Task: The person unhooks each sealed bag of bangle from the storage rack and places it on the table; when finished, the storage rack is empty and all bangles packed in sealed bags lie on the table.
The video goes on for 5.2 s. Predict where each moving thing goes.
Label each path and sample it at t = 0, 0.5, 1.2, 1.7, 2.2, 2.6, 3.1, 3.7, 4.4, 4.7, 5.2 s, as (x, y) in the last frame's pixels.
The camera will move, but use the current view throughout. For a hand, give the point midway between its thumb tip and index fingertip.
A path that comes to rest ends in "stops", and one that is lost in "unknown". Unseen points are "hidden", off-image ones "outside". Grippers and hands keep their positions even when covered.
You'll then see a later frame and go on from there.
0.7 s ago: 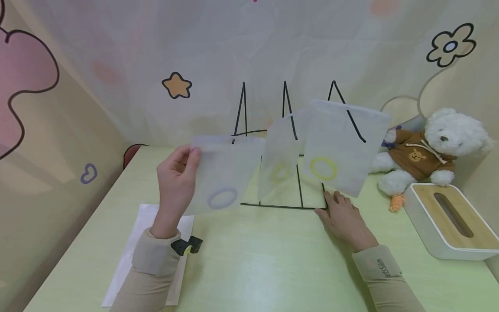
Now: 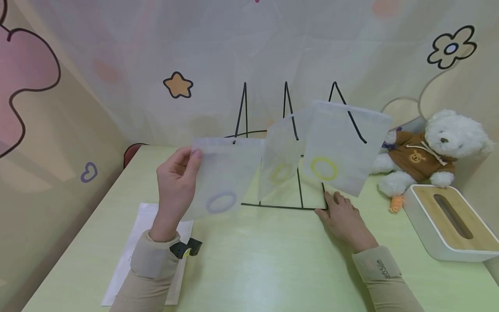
sealed bag with purple bangle: (223, 176) (225, 190) (225, 204) (225, 214) (218, 224) (217, 231) (219, 233) (226, 243) (225, 246) stops
left hand: (208, 153) (209, 164) (207, 173) (210, 179) (210, 185) (213, 191) (214, 201) (219, 225) (224, 244) (222, 247) (226, 218)

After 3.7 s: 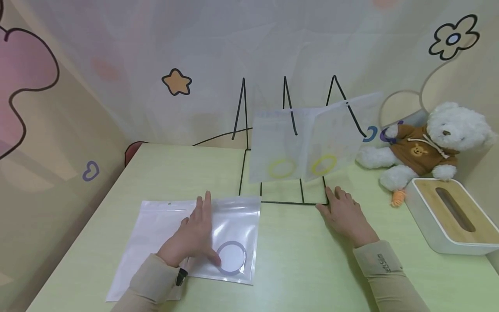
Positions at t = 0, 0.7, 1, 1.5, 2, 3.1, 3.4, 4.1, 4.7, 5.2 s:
left hand: (220, 222) (225, 241) (224, 243) (227, 214) (240, 170) (249, 138) (253, 137) (258, 136) (262, 140) (263, 141)

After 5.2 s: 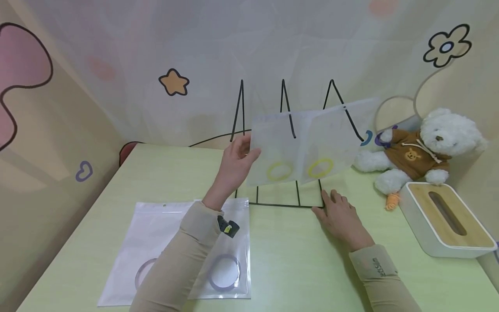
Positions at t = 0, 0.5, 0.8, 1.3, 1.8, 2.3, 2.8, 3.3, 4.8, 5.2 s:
sealed bag with pale yellow-green bangle: (281, 148) (281, 149) (281, 150) (279, 155) (278, 158) (274, 165) (274, 172) (280, 180) (272, 221) (277, 233)
left hand: (261, 143) (261, 147) (260, 148) (260, 151) (261, 152) (260, 155) (261, 160) (265, 171) (256, 193) (260, 201)

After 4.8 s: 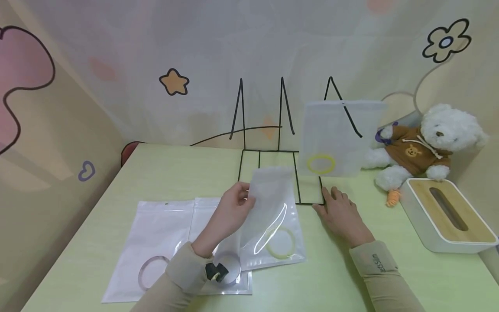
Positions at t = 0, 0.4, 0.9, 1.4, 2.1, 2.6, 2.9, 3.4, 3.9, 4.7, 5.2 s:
sealed bag with pale yellow-green bangle: (272, 218) (278, 230) (280, 244) (278, 248) (281, 250) (281, 251) (279, 253) stops
left hand: (257, 191) (261, 199) (259, 213) (262, 231) (262, 232) (260, 236) (258, 238) (253, 189) (251, 186) stops

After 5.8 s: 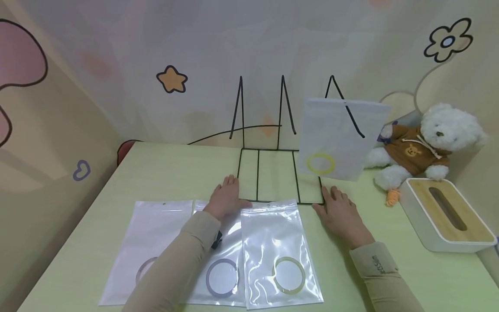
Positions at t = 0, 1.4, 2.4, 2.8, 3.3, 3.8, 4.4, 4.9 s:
right hand: (317, 192) (317, 193) (315, 192) (314, 194) (327, 191) (353, 168) (371, 144) (366, 141)

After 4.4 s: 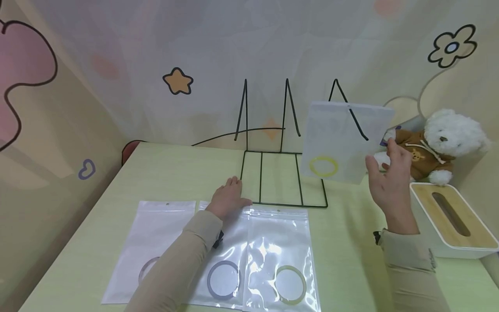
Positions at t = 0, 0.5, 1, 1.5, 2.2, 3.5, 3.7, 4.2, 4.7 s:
sealed bag with bright yellow bangle: (344, 143) (344, 143) (343, 145) (343, 146) (347, 150) (348, 160) (348, 160) stops

